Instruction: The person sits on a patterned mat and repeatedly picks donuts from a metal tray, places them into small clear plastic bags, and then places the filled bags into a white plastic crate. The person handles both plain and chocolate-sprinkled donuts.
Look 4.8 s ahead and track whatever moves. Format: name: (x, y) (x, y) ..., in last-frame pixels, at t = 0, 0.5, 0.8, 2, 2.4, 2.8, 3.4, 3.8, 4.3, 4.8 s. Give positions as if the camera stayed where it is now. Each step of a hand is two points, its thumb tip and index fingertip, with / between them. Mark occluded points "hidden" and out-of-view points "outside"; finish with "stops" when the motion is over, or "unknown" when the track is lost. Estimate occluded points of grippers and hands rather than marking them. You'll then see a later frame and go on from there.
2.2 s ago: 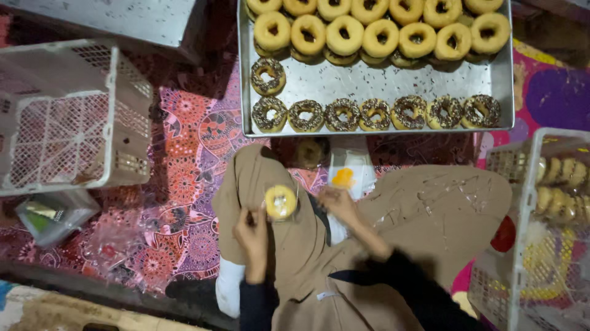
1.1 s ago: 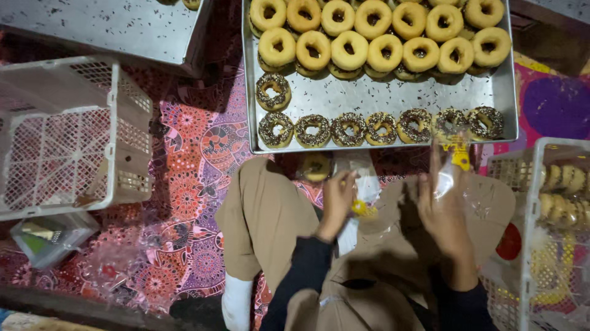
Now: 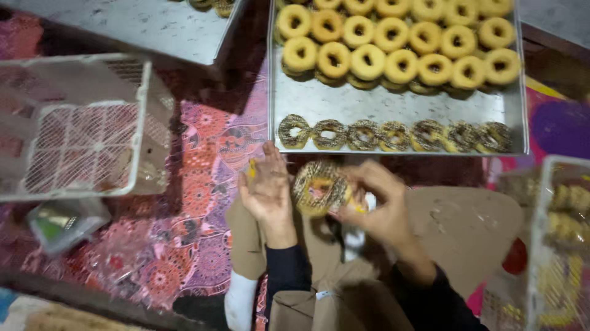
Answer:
bagged donut: (323, 173) (323, 173) (323, 173) (323, 173) (328, 187) (567, 253) (547, 257) (537, 260) stops
bagged donut: hidden hidden hidden hidden (322, 190) (554, 255) hidden hidden hidden hidden
chocolate-sprinkled donut: (320, 188) (366, 218) (419, 285) (313, 193) (329, 181) (582, 251) hidden hidden hidden hidden
clear plastic bag with yellow logo: (261, 172) (347, 221) (414, 285) (313, 195) (328, 181) (576, 250) hidden hidden hidden hidden
clear plastic bag with yellow logo: hidden hidden hidden hidden hidden hidden hidden (348, 203) (397, 178) (231, 195)
left hand: (241, 172)/(254, 158) (329, 217)/(312, 197) (390, 287)/(391, 281) (302, 194)/(297, 199) (325, 173)/(324, 179) (429, 251)/(428, 223) (340, 210)/(333, 191) (340, 206)/(335, 198) (408, 218)/(424, 202) (209, 197)/(216, 189)
right hand: (331, 208)/(340, 169) (375, 251)/(370, 237) (435, 286)/(425, 267) (319, 198)/(321, 205) (325, 182)/(336, 178) (528, 260)/(579, 251) (525, 233)/(524, 225) (350, 202)/(352, 197) (392, 211)/(389, 184) (307, 143)/(291, 118)

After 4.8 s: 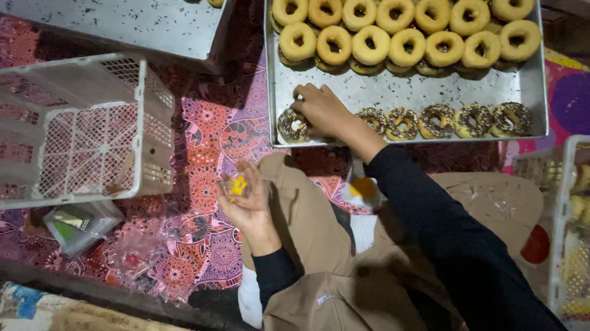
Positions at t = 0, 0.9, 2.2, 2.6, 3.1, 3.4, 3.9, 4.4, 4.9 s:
chocolate-sprinkled donut: (293, 125) (363, 228) (312, 196) (321, 180) (333, 161) stops
chocolate-sprinkled donut: (329, 124) (329, 124) (329, 124) (329, 124) (329, 124) (329, 124) (337, 189) (356, 200) (401, 259)
clear plastic bag with yellow logo: (238, 185) (361, 228) (314, 198) (322, 181) (333, 161) stops
clear plastic bag with yellow logo: hidden hidden hidden (357, 181) (418, 176) (276, 180) (280, 171) (345, 210) (409, 275)
left hand: (216, 188)/(223, 180) (335, 214)/(333, 194) (297, 197)/(293, 205) (339, 160)/(328, 160) (370, 205)/(361, 180) (261, 175)/(268, 171) (257, 171)/(271, 155) (329, 207)/(306, 180) (397, 295)/(396, 286)
right hand: (313, 131)/(296, 105) (375, 252)/(364, 239) (342, 182)/(343, 187) (362, 179)/(369, 170) (382, 214)/(391, 199) (353, 137)/(350, 106) (349, 205)/(356, 173) (365, 224)/(364, 210) (409, 284)/(400, 274)

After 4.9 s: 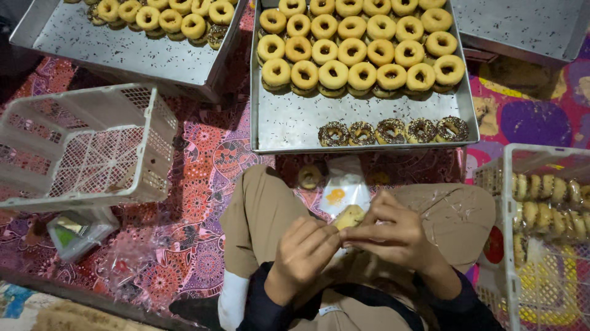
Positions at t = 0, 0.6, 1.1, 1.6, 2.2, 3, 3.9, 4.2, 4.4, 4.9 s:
chocolate-sprinkled donut: (348, 218) (302, 207) (297, 201) (314, 169) stops
chocolate-sprinkled donut: (333, 134) (333, 134) (333, 134) (333, 134) (333, 134) (333, 134) (331, 139) (331, 164) (324, 186) (338, 200)
clear plastic bag with yellow logo: (348, 220) (303, 203) (297, 201) (314, 169) stops
clear plastic bag with yellow logo: hidden hidden hidden (393, 173) (367, 222) (357, 222) (261, 185) (270, 174) (316, 184) (337, 231)
left hand: (344, 242)/(341, 231) (286, 188)/(284, 186) (287, 202)/(279, 208) (315, 179)/(306, 176) (359, 195)/(366, 197) (353, 204)/(367, 210) (238, 185)/(249, 179) (250, 172)/(265, 159) (292, 176)/(305, 163) (330, 221)/(333, 203)
right hand: (359, 242)/(349, 231) (324, 211)/(321, 188) (353, 207)/(355, 197) (407, 188)/(413, 184) (401, 206)/(407, 214) (370, 234)/(362, 224) (347, 145)/(335, 121) (344, 183)/(342, 150) (340, 210)/(344, 183) (360, 246)/(349, 233)

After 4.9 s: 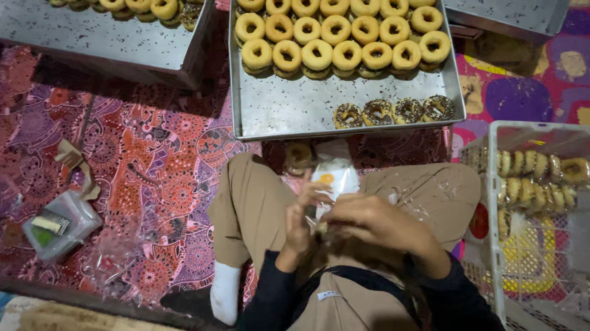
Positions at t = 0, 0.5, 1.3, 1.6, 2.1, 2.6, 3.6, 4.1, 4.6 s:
chocolate-sprinkled donut: hidden hidden hidden hidden hidden (332, 199) (530, 230) stops
chocolate-sprinkled donut: (299, 156) (299, 156) (299, 156) (306, 165) (322, 185) (342, 210) (544, 232) stops
chocolate-sprinkled donut: (321, 184) (337, 199) (283, 189) (291, 181) (302, 169) (344, 223) (557, 234) stops
clear plastic bag with yellow logo: (299, 156) (299, 156) (299, 156) (307, 165) (324, 183) (348, 208) hidden hidden hidden
clear plastic bag with yellow logo: (320, 213) (337, 198) (283, 188) (291, 180) (302, 168) (347, 222) hidden hidden hidden
left hand: (313, 203)/(315, 185) (331, 217)/(329, 203) (275, 186)/(270, 195) (296, 168)/(292, 174) (291, 165)/(287, 175) (319, 213)/(314, 200) (328, 208)/(335, 205) (335, 210)/(335, 204) (322, 193)/(310, 182)
right hand: (343, 227)/(331, 215) (337, 230)/(336, 216) (297, 191)/(299, 192) (310, 165)/(315, 162) (297, 170)/(311, 178) (334, 230)/(338, 191) outside (574, 233)/(547, 216) (481, 207)/(485, 199)

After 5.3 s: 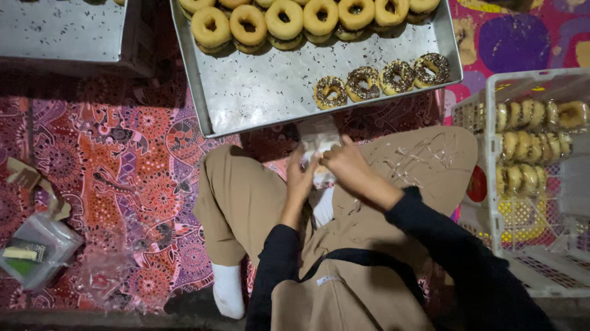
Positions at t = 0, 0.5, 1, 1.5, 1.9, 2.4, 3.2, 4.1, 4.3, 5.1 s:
chocolate-sprinkled donut: (330, 93) (330, 93) (303, 135) (303, 175) (347, 225) (304, 229) (287, 201) (269, 182) (274, 184) (279, 157)
clear plastic bag with yellow logo: (319, 158) (263, 167) (250, 159) (298, 182) (356, 252) (306, 236) (285, 203) (268, 180) (274, 183) (279, 157)
left hand: (318, 153)/(306, 144) (236, 160)/(246, 156) (233, 168)/(251, 145) (284, 179)/(270, 159) (331, 245)/(324, 237) (282, 217)/(284, 212) (269, 219)/(271, 214) (265, 184)/(259, 172) (282, 198)/(267, 166) (315, 157)/(299, 146)
right hand: (331, 163)/(327, 162) (314, 138)/(332, 121) (303, 149)/(306, 113) (326, 177)/(326, 164) (362, 235)/(348, 221) (387, 157)/(388, 149) (363, 161)/(363, 154) (283, 192)/(285, 196) (290, 190)/(298, 181) (321, 166)/(322, 166)

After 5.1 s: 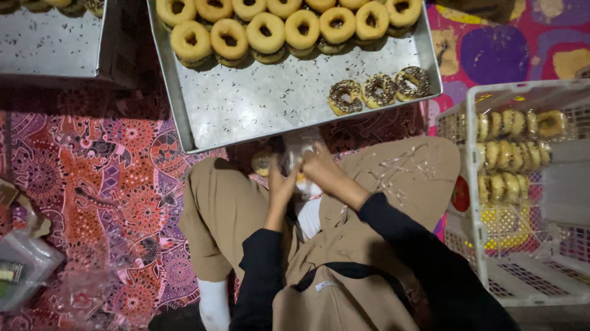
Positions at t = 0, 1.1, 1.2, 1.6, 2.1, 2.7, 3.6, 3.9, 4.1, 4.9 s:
chocolate-sprinkled donut: (346, 97) (297, 154) (296, 178) (297, 187) (316, 186) (302, 191) (264, 230) (257, 190) (259, 206) (256, 153)
clear plastic bag with yellow logo: (297, 158) (250, 171) (257, 170) (255, 179) (279, 177) (291, 197) (265, 227) (257, 190) (260, 207) (256, 153)
left hand: (300, 163)/(285, 152) (228, 170)/(242, 154) (235, 170)/(245, 158) (227, 177)/(236, 164) (258, 177)/(262, 165) (268, 190)/(247, 176) (241, 222)/(247, 213) (237, 197)/(237, 196) (242, 210)/(238, 219) (281, 161)/(266, 152)
right hand: (307, 171)/(309, 171) (307, 173)/(309, 132) (304, 195)/(309, 161) (301, 203)/(314, 175) (325, 201)/(337, 175) (313, 214)/(302, 204) (371, 188)/(367, 169) (272, 187)/(272, 186) (280, 200)/(280, 206) (301, 164)/(306, 154)

